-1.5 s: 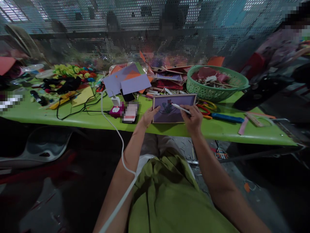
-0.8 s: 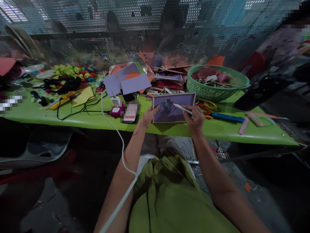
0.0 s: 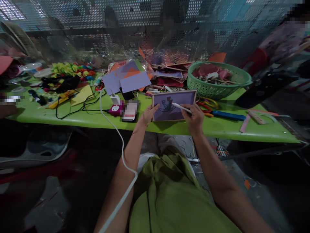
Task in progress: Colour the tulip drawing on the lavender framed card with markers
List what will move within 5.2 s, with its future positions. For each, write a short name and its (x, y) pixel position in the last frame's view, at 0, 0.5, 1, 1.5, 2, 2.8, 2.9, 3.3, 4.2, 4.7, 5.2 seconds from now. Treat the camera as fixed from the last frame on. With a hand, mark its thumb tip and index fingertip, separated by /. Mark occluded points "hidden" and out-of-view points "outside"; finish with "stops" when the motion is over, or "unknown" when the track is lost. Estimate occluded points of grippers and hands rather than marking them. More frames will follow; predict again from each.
white marker with red tip: (182, 107) (182, 107) (181, 108) (183, 107) (181, 107) (181, 107) (182, 107) (181, 107) (182, 107) (175, 108) (175, 108)
right hand: (181, 109)/(179, 108) (182, 109)/(180, 107) (181, 109)/(179, 108) (182, 109)/(180, 107) (181, 110)/(179, 108) (181, 109)/(179, 108) (181, 108)/(179, 107) (181, 109)/(179, 107) (181, 109)/(179, 108) (175, 110)/(173, 108) (175, 109)/(172, 108)

